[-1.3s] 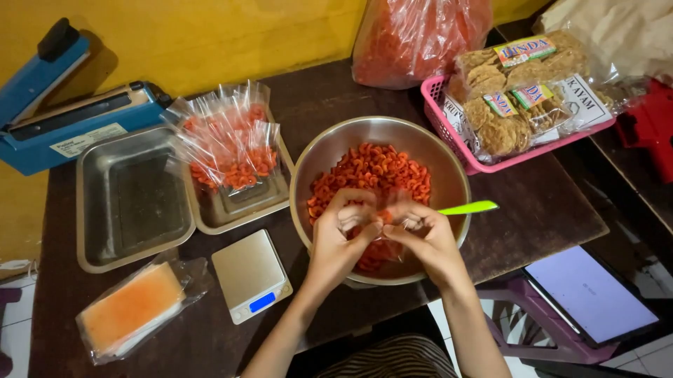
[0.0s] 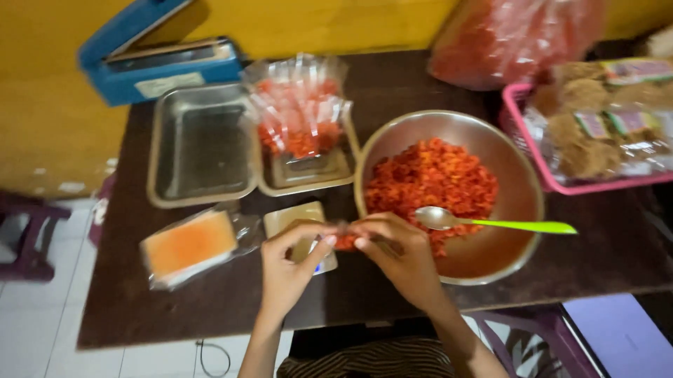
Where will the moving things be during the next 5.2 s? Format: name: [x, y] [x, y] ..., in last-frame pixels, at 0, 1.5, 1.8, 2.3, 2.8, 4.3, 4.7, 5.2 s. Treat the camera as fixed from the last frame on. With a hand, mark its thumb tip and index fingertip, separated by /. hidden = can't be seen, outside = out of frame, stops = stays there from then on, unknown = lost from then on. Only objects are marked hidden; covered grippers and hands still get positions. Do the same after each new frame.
small clear bag of red snacks: [345, 237] [299, 241] [299, 241] [299, 241] [299, 241] [338, 122] [339, 123] [344, 132]
left hand: [333, 236]/[335, 232] [268, 265]/[282, 251] [285, 271]/[294, 257] [284, 280]/[296, 264] [292, 285]/[297, 265] [322, 125]/[322, 107] [320, 164]/[324, 151] [321, 173]/[322, 160]
right hand: [356, 241]/[352, 232] [356, 240]/[339, 243] [354, 242]/[339, 245] [353, 240]/[339, 242] [353, 239]/[339, 242] [335, 161]/[331, 145] [333, 153]/[333, 138] [329, 163]/[329, 161]

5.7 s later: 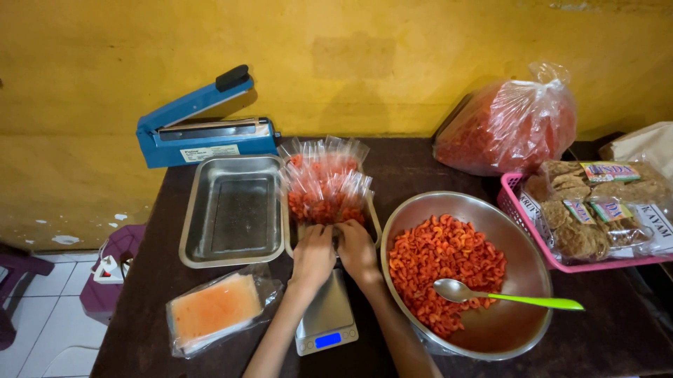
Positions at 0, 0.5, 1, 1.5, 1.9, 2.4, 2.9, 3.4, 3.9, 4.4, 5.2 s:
small clear plastic bag: hidden hidden hidden hidden hidden [273, 286] [304, 252] [373, 293] [459, 275] [452, 276] [467, 309]
metal spoon with green handle: [503, 297] [503, 297] [503, 297] [503, 297] [503, 297] [503, 297] [503, 297] [503, 297] [503, 297] [502, 309] [615, 359]
left hand: [326, 240]/[330, 230] [326, 247]/[330, 232] [284, 288]/[287, 278] [258, 299]/[260, 291] [256, 301]/[261, 291] [256, 303]/[261, 293] [257, 305]/[259, 296] [376, 304]/[376, 294] [455, 286]/[451, 282] [458, 291]/[450, 285] [471, 325]/[463, 321]
right hand: [340, 235]/[335, 228] [341, 230]/[332, 228] [299, 271]/[298, 267] [274, 289]/[268, 285] [261, 290]/[260, 278] [276, 281]/[274, 280] [313, 253]/[309, 251] [388, 282]/[386, 273] [532, 289]/[536, 275] [535, 306]/[539, 294] outside

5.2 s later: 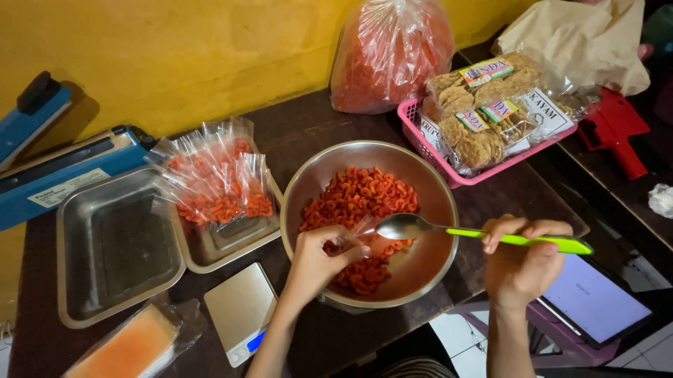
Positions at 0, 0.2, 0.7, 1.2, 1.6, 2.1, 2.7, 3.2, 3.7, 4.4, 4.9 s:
metal spoon with green handle: [478, 234] [490, 230] [430, 245] [430, 234] [427, 242] [482, 243] [453, 251] [454, 248] [459, 247] [452, 257] [491, 246]
left hand: [370, 250]/[364, 249] [370, 252]/[364, 250] [377, 259]/[373, 240] [376, 247]/[372, 230] [362, 239]/[365, 235] [356, 236]/[358, 229] [359, 240]/[360, 228] stops
right hand: [552, 243]/[532, 236] [566, 246]/[546, 236] [481, 243]/[466, 235] [491, 223]/[475, 224] [472, 246]/[465, 246] [538, 233]/[531, 245] [479, 248]/[472, 257] [498, 230]/[489, 238] [509, 232]/[499, 240] [498, 233]/[489, 242] [572, 241]/[554, 249]

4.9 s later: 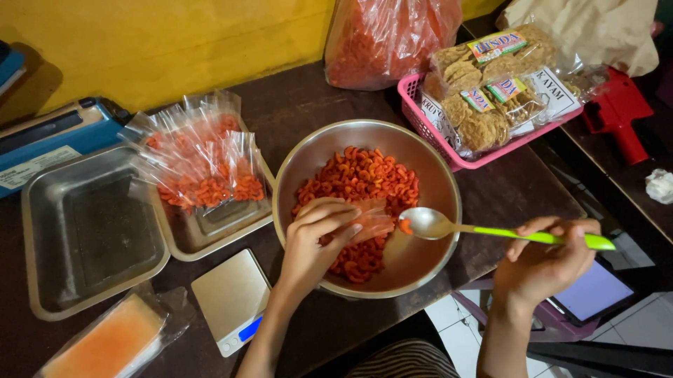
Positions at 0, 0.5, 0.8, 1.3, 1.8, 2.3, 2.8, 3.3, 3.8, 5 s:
small clear plastic bag: [366, 219] [362, 217] [361, 218] [362, 217] [362, 216] [361, 217] [362, 220] [327, 201] [315, 204] [360, 215]
metal spoon with green handle: [501, 232] [474, 244] [451, 242] [441, 244] [454, 246] [493, 237] [456, 236] [456, 245] [456, 245] [489, 243]
left hand: [358, 227]/[361, 214] [354, 224]/[354, 213] [356, 223]/[354, 208] [356, 223]/[355, 208] [356, 223]/[355, 208] [354, 224]/[355, 214] [356, 226]/[356, 214] [316, 196]/[323, 188] [305, 192]/[311, 183] [351, 221]/[354, 210]
right hand: [576, 226]/[557, 233] [536, 276]/[527, 277] [478, 224]/[470, 234] [479, 222]/[470, 230] [503, 218]/[493, 226] [552, 220]/[542, 233] [507, 262]/[501, 259] [489, 233]/[484, 240] [502, 223]/[494, 232] [545, 249]/[536, 253]

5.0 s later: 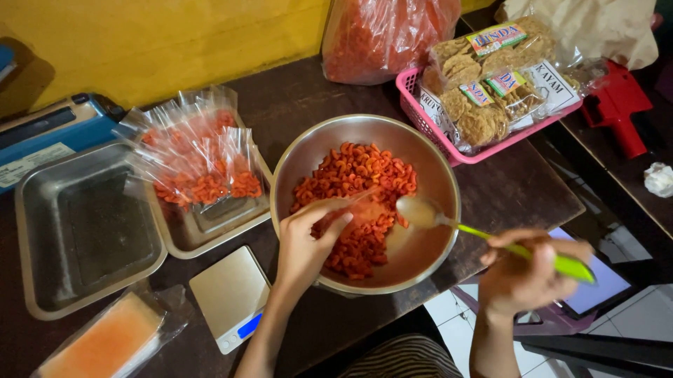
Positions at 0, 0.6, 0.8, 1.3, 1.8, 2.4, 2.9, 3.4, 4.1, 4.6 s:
metal spoon with green handle: [488, 237] [434, 238] [441, 239] [499, 225] [481, 237] [440, 241] [444, 240] [498, 229] [482, 237] [437, 244]
right hand: [544, 243]/[534, 247] [464, 215]/[457, 223] [478, 211]/[472, 218] [568, 224]/[554, 232] [536, 246]/[528, 250] [482, 216]/[471, 224] [490, 219]/[480, 225] [561, 233]/[549, 239] [546, 255]/[533, 257] [469, 220]/[460, 228]

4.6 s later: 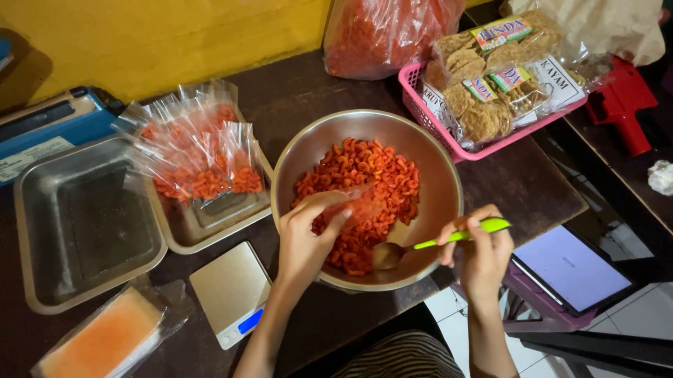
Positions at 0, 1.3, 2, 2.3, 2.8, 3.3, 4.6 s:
metal spoon with green handle: [440, 240] [467, 233] [484, 236] [442, 234] [449, 237] [477, 229] [430, 241]
right hand: [472, 217]/[463, 225] [527, 213]/[515, 219] [551, 264]/[536, 265] [462, 214]/[455, 225] [490, 209]/[483, 217] [544, 247]/[537, 248] [450, 239]/[445, 245]

